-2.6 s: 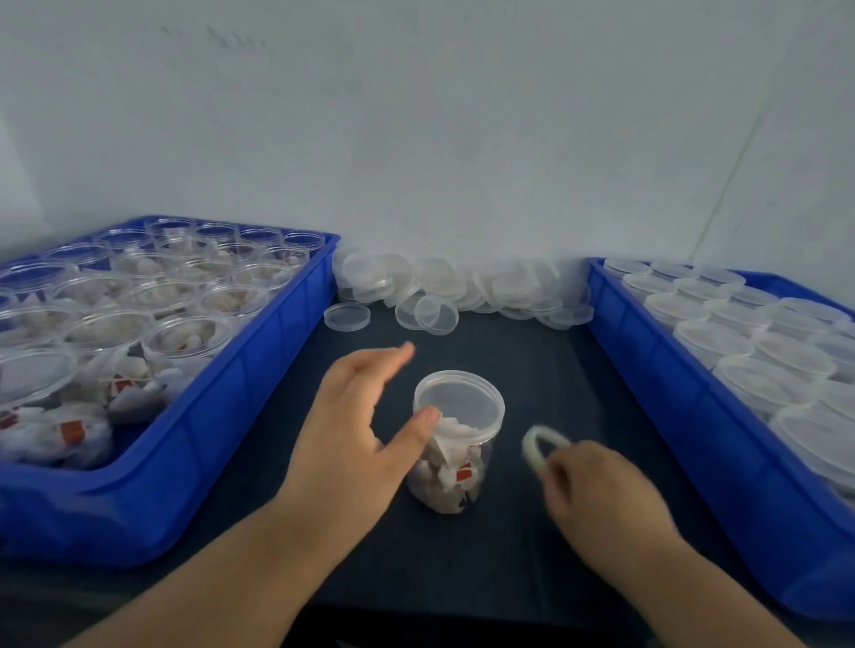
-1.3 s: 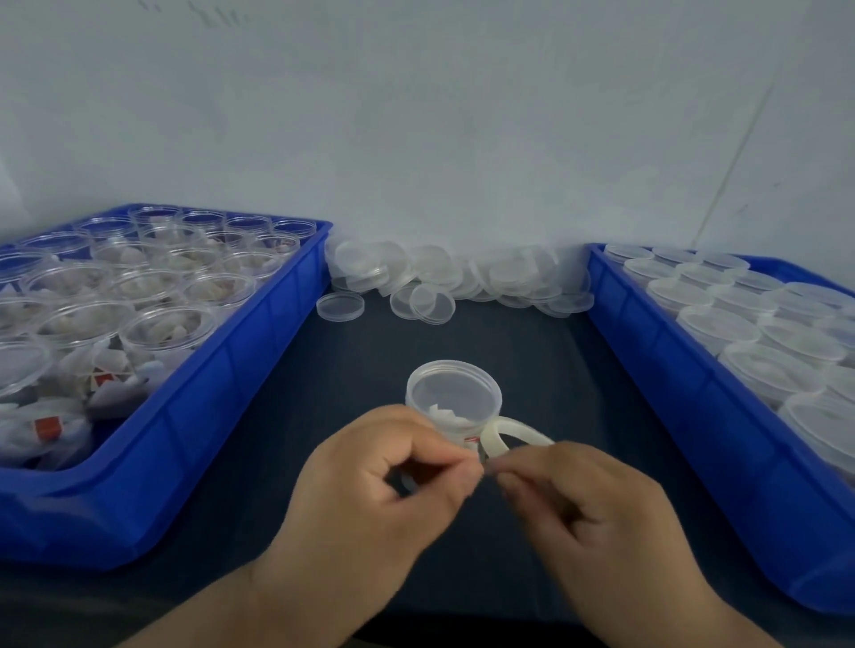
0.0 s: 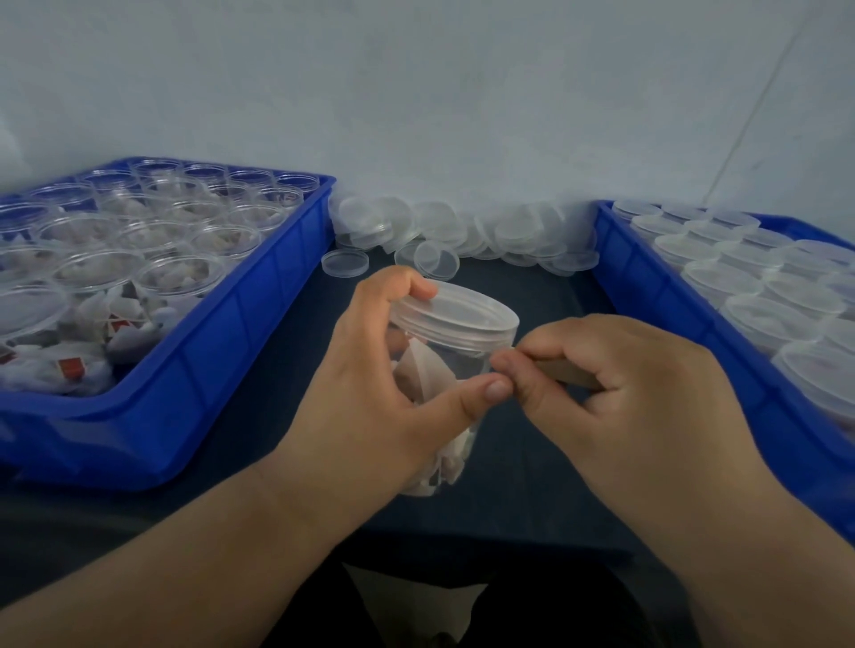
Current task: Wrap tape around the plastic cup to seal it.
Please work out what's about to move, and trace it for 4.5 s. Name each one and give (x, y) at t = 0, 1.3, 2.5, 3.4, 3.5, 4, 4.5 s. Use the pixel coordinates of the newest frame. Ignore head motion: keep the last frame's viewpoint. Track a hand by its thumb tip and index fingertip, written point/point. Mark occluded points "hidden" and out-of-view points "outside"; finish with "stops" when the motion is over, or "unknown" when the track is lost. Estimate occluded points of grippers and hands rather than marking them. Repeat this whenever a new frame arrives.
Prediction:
clear lidded plastic cup of tea bags: (442, 387) (448, 418) (447, 445) (458, 449) (455, 453) (447, 401) (420, 395)
roll of clear tape: (568, 371) (583, 388) (608, 382) (608, 376) (597, 377) (559, 347) (545, 341)
left hand: (521, 400)/(443, 288) (524, 394)/(450, 305) (456, 363)/(444, 338) (468, 369)/(442, 333) (478, 383)/(441, 338) (459, 327)/(457, 316) (438, 330)/(448, 340)
right hand: (504, 351)/(497, 374) (519, 365)/(517, 403) (557, 363)/(573, 292) (554, 354)/(567, 266) (544, 357)/(549, 263) (517, 332)/(531, 245) (524, 323)/(517, 248)

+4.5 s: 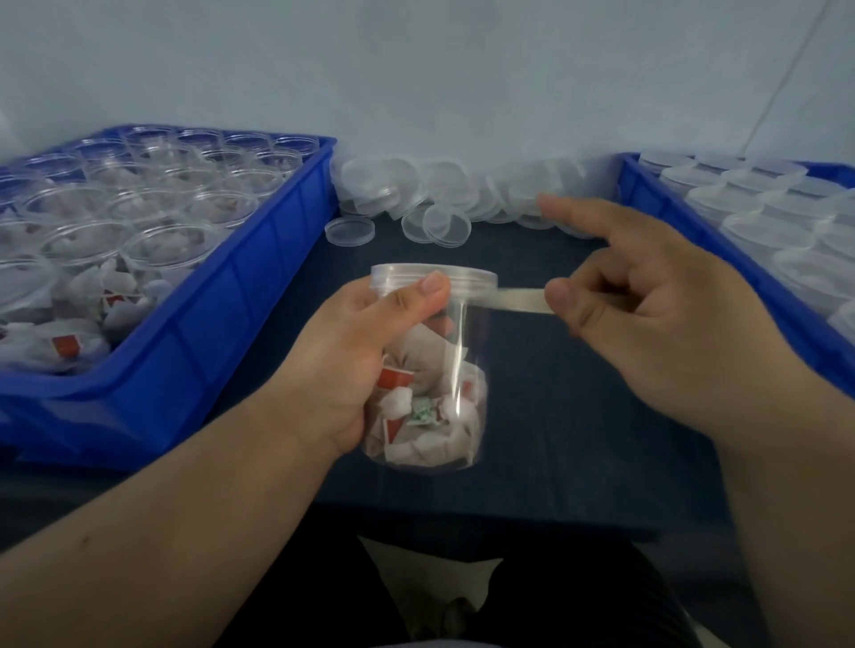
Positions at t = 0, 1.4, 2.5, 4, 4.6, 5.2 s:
clear lidded plastic cup of tea bags: (430, 367) (449, 332) (472, 338) (476, 347) (456, 363) (484, 365)
roll of clear tape: (574, 302) (570, 270) (581, 275) (580, 285) (588, 288) (589, 291)
left hand: (449, 291)/(461, 304) (486, 238)/(455, 231) (485, 244)/(500, 267) (477, 254)/(501, 281) (494, 267)/(462, 259) (497, 268)/(481, 267)
right hand: (550, 282)/(542, 192) (540, 253)/(536, 177) (532, 256)/(535, 183) (547, 264)/(539, 206) (587, 271)/(569, 194) (547, 269)/(540, 206)

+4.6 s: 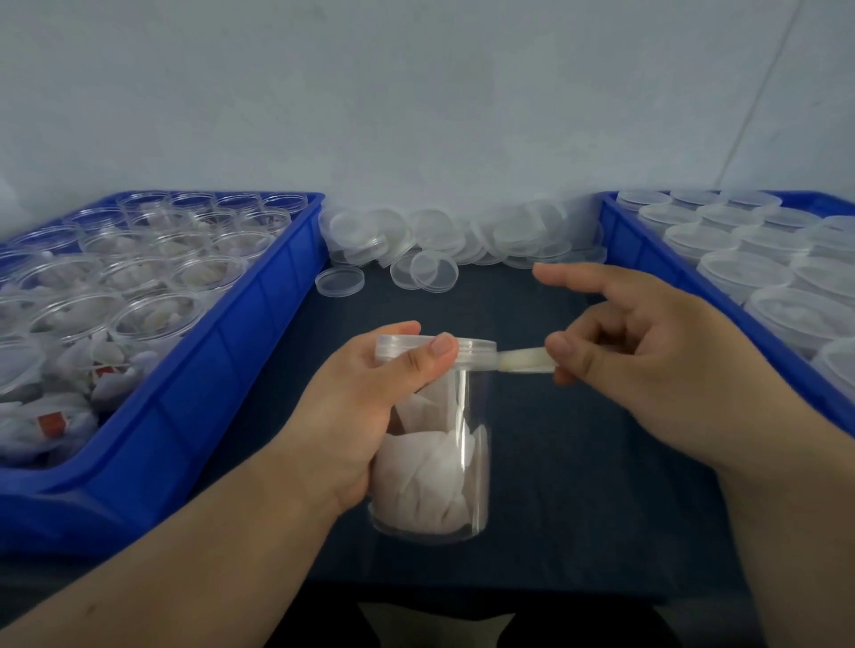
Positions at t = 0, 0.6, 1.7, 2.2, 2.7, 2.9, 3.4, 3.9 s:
clear lidded plastic cup of tea bags: (432, 437) (456, 443) (450, 447) (439, 437) (427, 441) (430, 435) (419, 400) (407, 404)
roll of clear tape: (554, 359) (558, 359) (571, 352) (545, 380) (533, 408) (535, 397) (535, 368) (515, 379)
left hand: (458, 347)/(437, 324) (450, 362)/(456, 331) (472, 378)/(433, 314) (489, 409)/(415, 284) (491, 428)/(434, 343) (493, 419)/(424, 344) (474, 414)/(419, 327) (450, 367)/(392, 324)
right hand: (550, 345)/(530, 266) (513, 342)/(507, 274) (527, 347)/(519, 260) (501, 375)/(482, 314) (487, 399)/(478, 410) (490, 389)/(481, 396) (507, 354)/(503, 341) (479, 388)/(479, 310)

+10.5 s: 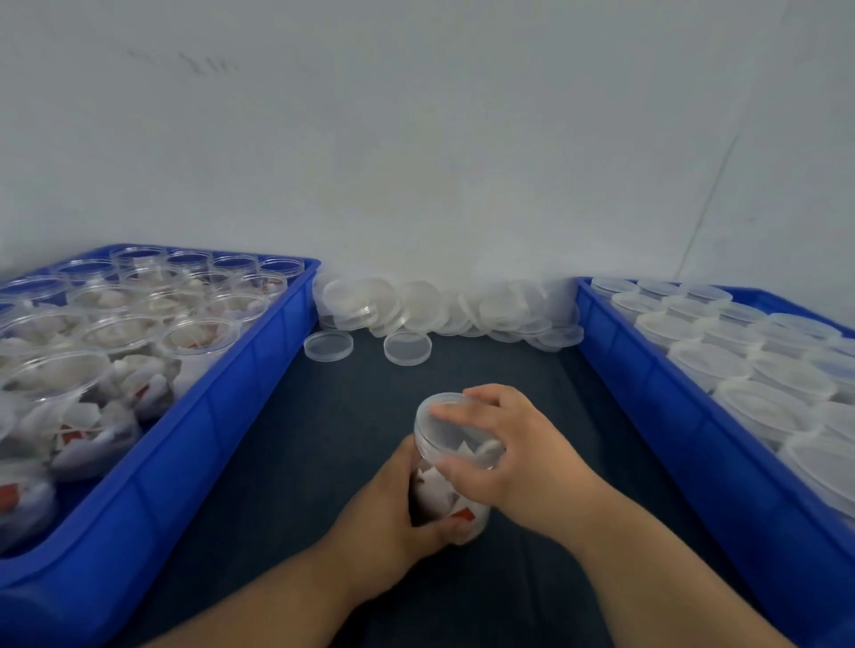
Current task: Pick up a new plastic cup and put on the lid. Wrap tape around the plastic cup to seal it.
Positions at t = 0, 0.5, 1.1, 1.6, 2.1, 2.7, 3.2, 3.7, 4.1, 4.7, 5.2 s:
roll of clear tape: (494, 453) (494, 453) (494, 453) (494, 453) (494, 453) (536, 460) (524, 458) (512, 629) (526, 531) (542, 408) (536, 397)
clear plastic cup of tea bags: (453, 481) (451, 481) (452, 482) (456, 488) (449, 492) (442, 453) (448, 455) (448, 455) (448, 455) (445, 457) (457, 487)
translucent round plastic lid: (458, 428) (455, 429) (456, 431) (461, 441) (454, 443) (445, 416) (450, 414) (450, 414) (450, 414) (446, 415) (456, 411)
left hand: (475, 520)/(458, 438) (473, 522)/(454, 436) (470, 524)/(451, 436) (473, 537)/(453, 444) (485, 545)/(456, 449) (460, 507)/(381, 395) (482, 464)/(490, 429) (491, 526)/(500, 521) (505, 552)/(528, 538) (478, 465)/(403, 352) (482, 465)/(440, 388)
right hand: (431, 459)/(425, 406) (419, 479)/(429, 400) (429, 483)/(447, 367) (435, 505)/(422, 398) (403, 479)/(423, 407) (518, 469)/(521, 484) (509, 520)/(503, 508) (496, 546)/(459, 497) (486, 553)/(455, 527) (495, 448)/(491, 457) (497, 444)/(499, 462)

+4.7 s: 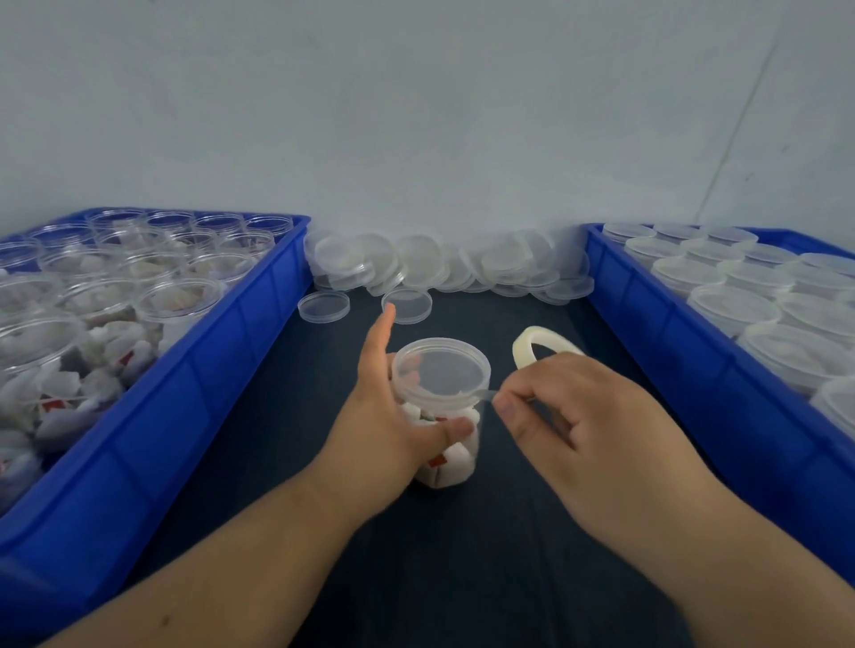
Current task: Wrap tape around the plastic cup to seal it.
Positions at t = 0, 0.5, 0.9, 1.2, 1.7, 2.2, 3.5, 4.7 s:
roll of clear tape: (550, 358) (542, 347) (540, 355) (538, 358) (560, 414) (588, 401) (597, 400) (570, 422)
clear plastic cup of tea bags: (441, 415) (446, 450) (445, 465) (442, 468) (431, 484) (455, 512) (437, 500) (440, 502)
translucent round plastic lid: (441, 370) (443, 359) (444, 371) (441, 375) (431, 383) (451, 391) (432, 393) (433, 395)
left hand: (480, 423)/(391, 302) (479, 423)/(429, 337) (508, 454)/(430, 345) (522, 461)/(433, 352) (467, 414)/(426, 359) (451, 416)/(439, 387) (469, 412)/(420, 348) (440, 409)/(423, 354)
right hand: (495, 404)/(492, 415) (497, 399)/(500, 419) (492, 404)/(493, 430) (482, 418)/(493, 437) (530, 395)/(499, 378) (530, 383)/(530, 349) (551, 394)/(562, 313) (564, 420)/(519, 331)

